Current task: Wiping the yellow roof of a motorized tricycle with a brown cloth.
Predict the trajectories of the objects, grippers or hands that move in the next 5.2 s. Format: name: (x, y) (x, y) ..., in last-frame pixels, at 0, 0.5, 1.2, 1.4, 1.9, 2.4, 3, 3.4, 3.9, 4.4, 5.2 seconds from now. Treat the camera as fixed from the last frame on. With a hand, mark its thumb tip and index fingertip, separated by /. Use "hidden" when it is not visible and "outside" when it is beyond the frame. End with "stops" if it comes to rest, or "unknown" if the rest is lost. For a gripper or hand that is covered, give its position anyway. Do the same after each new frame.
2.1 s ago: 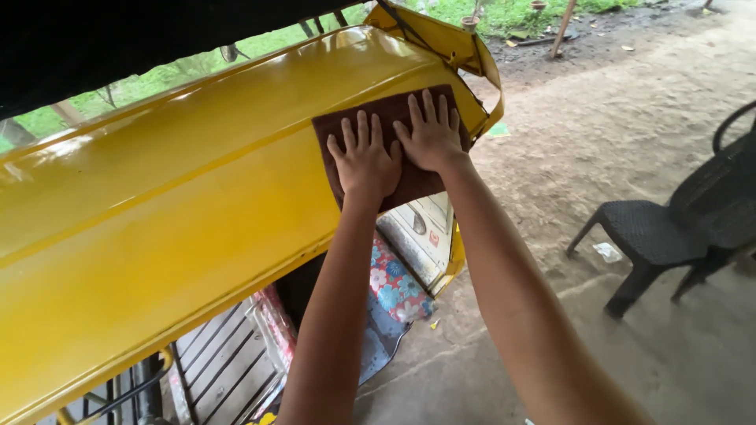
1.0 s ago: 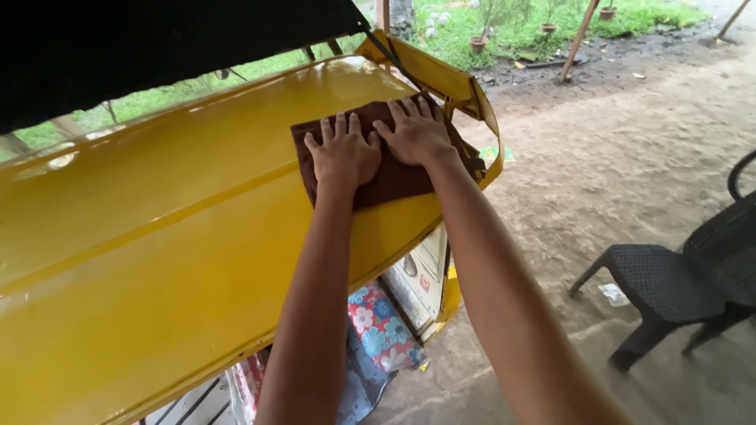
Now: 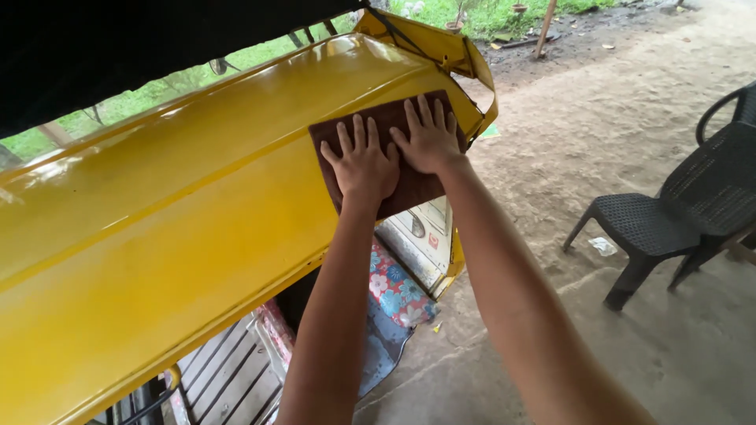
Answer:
brown cloth: (390, 152) (404, 106) (395, 145) (394, 167) (401, 131) (408, 99) (401, 136) (401, 154) (416, 105) (409, 114) (404, 152)
left hand: (393, 145)/(368, 118) (399, 90)/(375, 73) (396, 138)/(372, 109) (397, 161)/(374, 130) (403, 123)/(380, 96) (404, 79)/(381, 65) (400, 126)/(382, 101) (403, 148)/(385, 118) (413, 96)/(393, 71) (402, 100)/(378, 83) (403, 142)/(382, 114)
right hand: (393, 132)/(410, 98) (398, 84)/(411, 58) (395, 122)/(412, 89) (396, 142)/(415, 107) (401, 109)/(417, 77) (403, 75)/(414, 54) (399, 112)/(415, 82) (402, 128)/(418, 95) (411, 82)/(421, 54) (402, 93)/(409, 69) (404, 130)/(413, 97)

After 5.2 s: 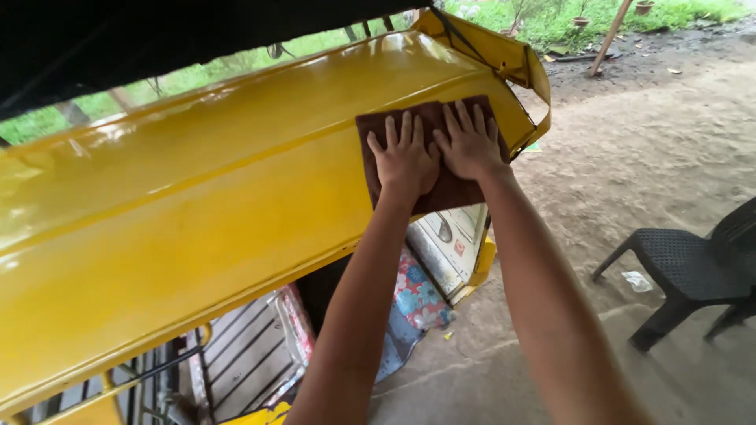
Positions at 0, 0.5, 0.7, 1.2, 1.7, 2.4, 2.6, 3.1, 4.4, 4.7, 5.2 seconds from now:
brown cloth: (433, 155) (455, 107) (452, 104) (443, 139) (433, 159) (447, 109) (446, 108) (440, 144) (29, 379) outside outside
left hand: (433, 145)/(416, 116) (451, 91)/(435, 73) (446, 85)/(431, 72) (440, 128)/(418, 104) (435, 152)/(415, 122) (443, 91)/(424, 77) (441, 94)/(422, 78) (441, 137)/(419, 111) outside outside outside
right hand: (436, 133)/(448, 103) (453, 89)/(451, 71) (452, 88)/(450, 73) (442, 119)/(455, 91) (435, 139)/(454, 105) (443, 89)/(456, 67) (443, 89)/(456, 66) (439, 127)/(452, 97) outside/(1, 305) outside outside

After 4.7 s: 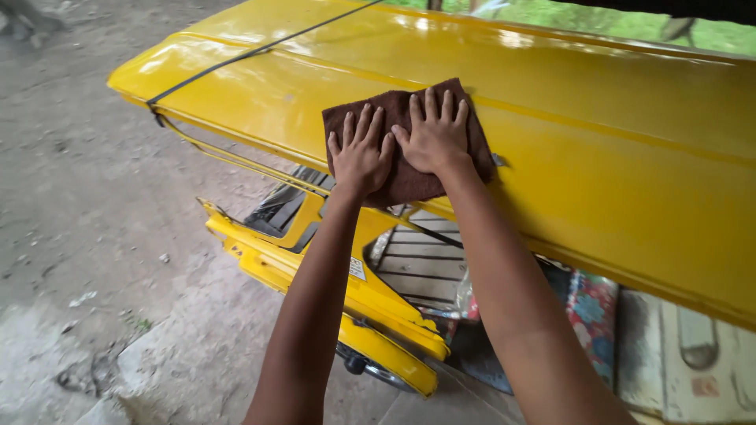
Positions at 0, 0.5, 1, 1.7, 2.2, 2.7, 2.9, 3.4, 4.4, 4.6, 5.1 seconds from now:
brown cloth: (408, 142) (386, 110) (355, 88) (328, 75) (341, 125) (357, 139) (355, 128) (350, 89) (346, 133) (342, 140) (341, 102)
left hand: (391, 137)/(378, 108) (367, 103)/(351, 79) (337, 76)/(320, 58) (312, 63)/(299, 46) (327, 119)/(311, 96) (346, 136)/(328, 109) (341, 119)/(324, 92) (338, 73)/(324, 52) (334, 127)/(316, 101) (330, 136)/(311, 108) (331, 88)/(313, 68)
right hand: (394, 128)/(415, 93) (370, 96)/(385, 63) (339, 69)/(350, 43) (318, 60)/(328, 38) (331, 114)/(344, 86) (348, 127)/(360, 95) (344, 111)/(356, 82) (339, 68)/(351, 51) (338, 127)/(344, 98) (333, 133)/(338, 102) (337, 86)/(340, 65)

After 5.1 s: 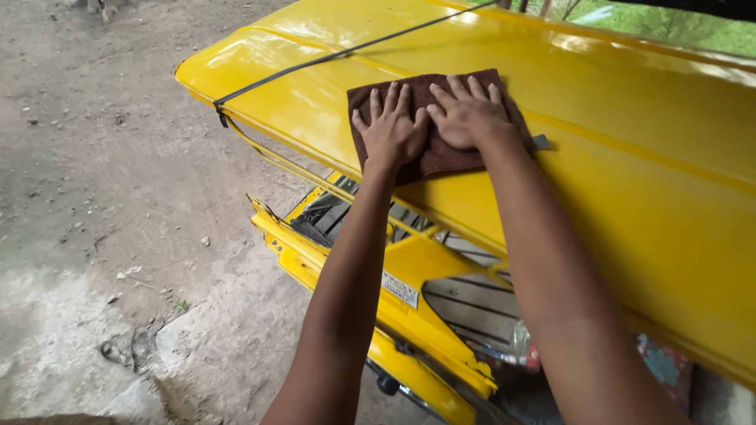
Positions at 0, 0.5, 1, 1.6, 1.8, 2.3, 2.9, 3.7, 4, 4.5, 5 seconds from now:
brown cloth: (433, 125) (431, 93) (433, 132) (438, 181) (437, 163) (428, 103) (433, 119) (433, 179) (428, 150) (430, 109) (423, 131)
left hand: (425, 110)/(403, 83) (422, 77)/(401, 56) (428, 122)/(401, 94) (428, 171)/(404, 140) (428, 149)/(402, 119) (424, 84)/(402, 60) (429, 103)/(404, 77) (424, 171)/(399, 137) (420, 137)/(398, 105) (424, 90)/(408, 65) (419, 116)/(397, 90)
right hand: (432, 108)/(435, 81) (430, 74)/(434, 53) (435, 117)/(442, 89) (437, 172)/(444, 136) (435, 153)/(442, 118) (429, 82)/(435, 61) (436, 102)/(446, 76) (431, 168)/(440, 132) (426, 131)/(435, 100) (429, 86)/(436, 66) (426, 113)/(436, 87)

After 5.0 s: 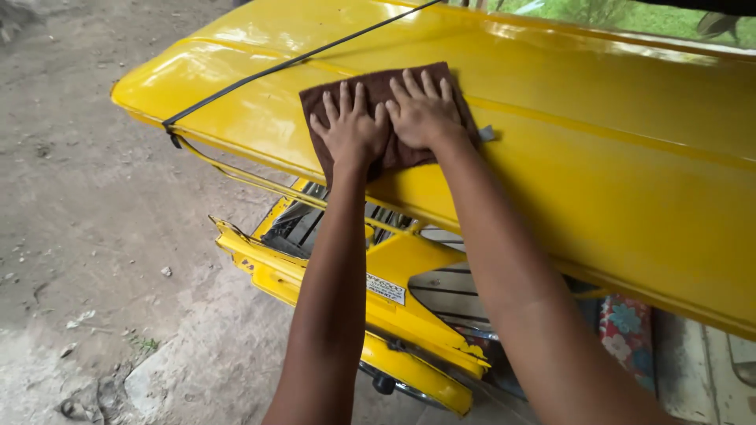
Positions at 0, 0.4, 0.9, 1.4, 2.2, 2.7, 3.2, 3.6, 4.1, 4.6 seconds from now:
brown cloth: (389, 122) (385, 154) (385, 157) (369, 107) (377, 133) (369, 169) (350, 94) (350, 78) (361, 135) (362, 157)
left hand: (382, 107)/(357, 83) (374, 153)/(348, 123) (374, 148)/(347, 117) (357, 89)/(339, 63) (368, 123)/(344, 96) (359, 160)/(331, 127) (338, 77)/(314, 53) (340, 62)/(313, 40) (353, 125)/(327, 93) (354, 143)/(324, 109)
right hand: (389, 103)/(396, 77) (380, 155)/(386, 117) (381, 147)/(385, 110) (366, 86)/(369, 61) (375, 123)/(381, 93) (366, 160)/(370, 123) (345, 73)/(351, 48) (344, 63)/(351, 43) (358, 125)/(364, 93) (358, 144)/(360, 110)

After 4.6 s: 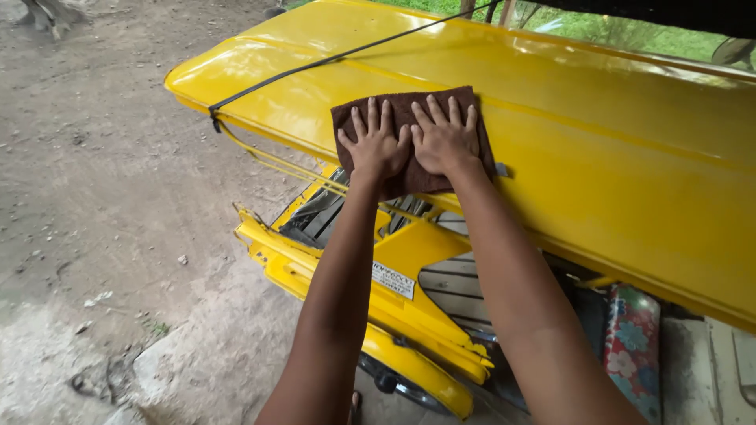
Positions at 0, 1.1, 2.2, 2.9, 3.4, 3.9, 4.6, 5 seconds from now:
brown cloth: (413, 142) (406, 99) (431, 95) (423, 105) (415, 123) (420, 103) (407, 82) (380, 126)
left hand: (408, 129)/(384, 100) (403, 83)/(383, 59) (426, 78)/(413, 50) (420, 86)/(402, 60) (414, 110)/(396, 81) (413, 86)/(398, 61) (401, 64)/(388, 45) (375, 108)/(362, 82)
right hand: (414, 129)/(416, 102) (410, 81)/(419, 58) (437, 81)/(442, 59) (429, 92)/(438, 69) (421, 119)/(429, 90) (422, 90)/(426, 67) (405, 66)/(415, 51) (381, 112)/(392, 89)

